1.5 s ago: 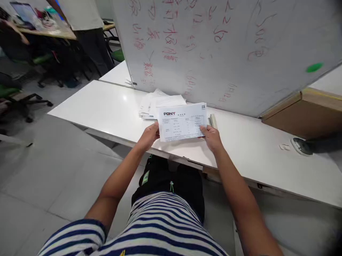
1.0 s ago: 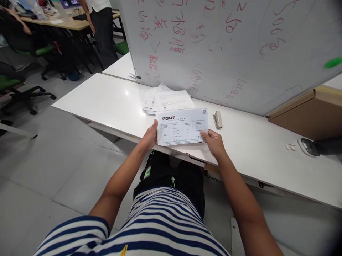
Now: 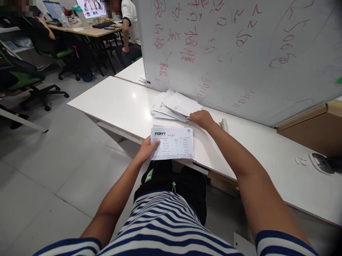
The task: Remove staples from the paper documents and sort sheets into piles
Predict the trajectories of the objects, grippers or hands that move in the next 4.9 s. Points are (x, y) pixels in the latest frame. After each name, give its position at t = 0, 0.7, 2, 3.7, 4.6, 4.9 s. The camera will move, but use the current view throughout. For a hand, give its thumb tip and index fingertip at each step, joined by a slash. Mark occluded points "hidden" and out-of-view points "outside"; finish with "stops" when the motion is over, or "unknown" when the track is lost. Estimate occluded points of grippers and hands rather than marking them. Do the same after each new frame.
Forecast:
beige stapler: (224, 125) (224, 125) (208, 134) (209, 136) (205, 136) (208, 132)
PONY form with printed table: (173, 143) (174, 155) hidden hidden hidden hidden
white text document: (182, 105) (184, 135) (210, 162) (214, 154) (216, 173) (214, 164)
left hand: (161, 140)/(160, 137) (171, 137)/(171, 138) (197, 140)/(191, 142) (190, 144)/(188, 139) (203, 148)/(194, 145) (201, 141)/(191, 138)
right hand: (187, 118)/(193, 119) (191, 151)/(184, 148) (212, 138)/(206, 133) (212, 154)/(211, 147) (208, 138)/(203, 131) (210, 135)/(207, 129)

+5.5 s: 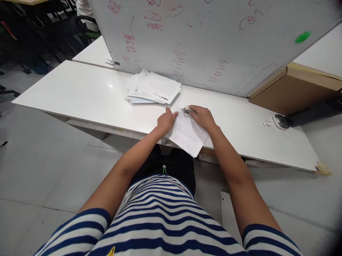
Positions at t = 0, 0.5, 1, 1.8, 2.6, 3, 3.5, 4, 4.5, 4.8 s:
beige stapler: (189, 110) (186, 114) (183, 113) hidden (188, 118) (203, 111) (210, 114) stops
white text document: (188, 132) (188, 137) (186, 136) (179, 130) (190, 138) (188, 138) (174, 117) (245, 99) (221, 94) (215, 93)
left hand: (178, 112)/(171, 113) (177, 116)/(175, 118) (177, 115)/(175, 116) (176, 116)/(175, 116) (176, 115)/(174, 117) (174, 114)/(172, 117) (148, 101)/(150, 106) (168, 116)/(167, 115) (172, 121)/(172, 116) (172, 121)/(172, 116)
right hand: (191, 113)/(188, 107) (191, 115)/(184, 112) (181, 107)/(179, 101) (175, 99)/(179, 94) (191, 120)/(186, 113) (204, 112)/(205, 115) (192, 123)/(190, 117) (241, 115)/(240, 113) (229, 106)/(228, 105) (224, 104)/(225, 103)

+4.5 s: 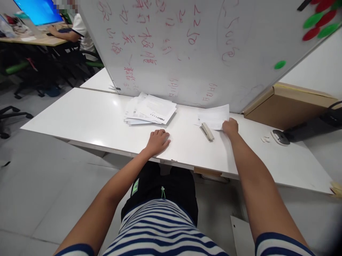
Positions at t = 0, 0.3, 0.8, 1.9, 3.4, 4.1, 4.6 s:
white text document: (213, 117) (207, 115) (203, 122) stops
PONY letterhead text sheet: (158, 110) (158, 110) (158, 110) (174, 127) (188, 122) (191, 143) (196, 158)
blank white sheet: hidden hidden hidden (164, 125) (157, 118) (155, 115) (155, 115)
left hand: (169, 140)/(169, 135) (169, 141)/(169, 136) (168, 139)/(168, 135) (172, 134)/(177, 129) (165, 139)/(171, 133) (188, 173)/(185, 158) (172, 168)/(172, 154)
right hand: (226, 123)/(224, 122) (220, 122)/(221, 120) (205, 126)/(210, 121) (191, 128)/(188, 125) (192, 135)/(195, 132) (196, 150)/(200, 146) (200, 165)/(203, 161)

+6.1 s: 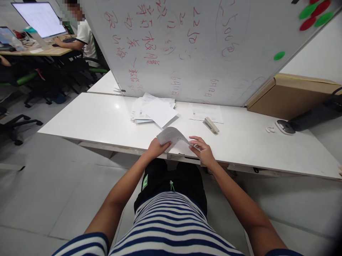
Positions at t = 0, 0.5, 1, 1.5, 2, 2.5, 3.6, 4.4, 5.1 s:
beige stapler: (211, 125) (211, 125) (211, 125) (211, 125) (211, 125) (211, 125) (211, 125) (211, 125) (201, 124)
PONY letterhead text sheet: (175, 138) (190, 138) (205, 142) (208, 155) (193, 155) (189, 162) (186, 129) (191, 146) (197, 141)
blank white sheet: (161, 112) (161, 112) (164, 122) (177, 149) (167, 148) hidden hidden hidden hidden
right hand: (191, 146)/(190, 143) (201, 147)/(200, 145) (208, 154)/(210, 150) (211, 164)/(213, 160) (200, 161)/(203, 156) (203, 166)/(203, 160) (192, 134)/(192, 133) (199, 147)/(199, 144) (202, 127)/(201, 122)

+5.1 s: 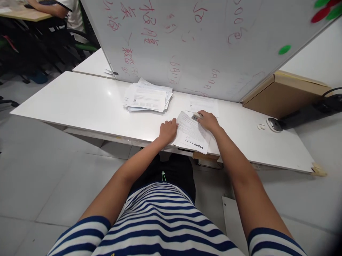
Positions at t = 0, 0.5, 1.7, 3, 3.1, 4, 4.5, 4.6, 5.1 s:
beige stapler: (198, 116) (189, 115) (182, 115) (186, 116) (185, 115) (190, 116) stops
PONY letterhead text sheet: (191, 133) (193, 138) (190, 138) (191, 140) (190, 138) (188, 158) (187, 130) (187, 131) (202, 114)
left hand: (177, 124)/(175, 122) (177, 126)/(177, 120) (176, 127)/(177, 120) (176, 126)/(177, 121) (176, 126)/(176, 122) (171, 144)/(174, 142) (175, 130)/(174, 129) (175, 131)/(174, 130) (174, 130)/(175, 126)
right hand: (198, 119)/(197, 114) (190, 119)/(186, 115) (178, 104)/(184, 99) (185, 99)/(185, 98) (188, 100)/(186, 101) (199, 165)/(197, 161) (197, 139)/(195, 135) (194, 138)/(192, 135) (216, 121)/(219, 117)

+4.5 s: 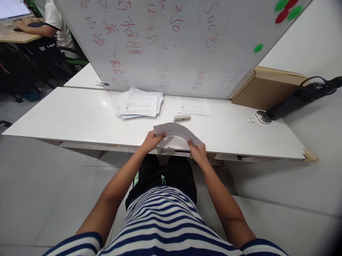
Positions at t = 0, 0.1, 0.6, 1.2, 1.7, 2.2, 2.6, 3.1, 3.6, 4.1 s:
PONY letterhead text sheet: (178, 133) (179, 133) (192, 115) (192, 106) stops
small bundle of printed sheets: (141, 105) (141, 105) (141, 105) (141, 105) (141, 105) (142, 107) (162, 143) (168, 147) (167, 148) (164, 148)
left hand: (167, 134)/(167, 132) (167, 134)/(167, 133) (167, 134)/(168, 130) (165, 135)/(168, 133) (154, 123)/(155, 116) (146, 117)/(148, 116) (165, 155)/(166, 155) (172, 165)/(171, 163) (163, 151)/(160, 155) (167, 157)/(169, 153)
right hand: (189, 140)/(187, 136) (186, 139)/(185, 137) (206, 120)/(209, 117) (203, 109)/(209, 102) (178, 119)/(181, 110) (179, 117)/(182, 110) (174, 143)/(170, 146) (181, 154)/(178, 155) stops

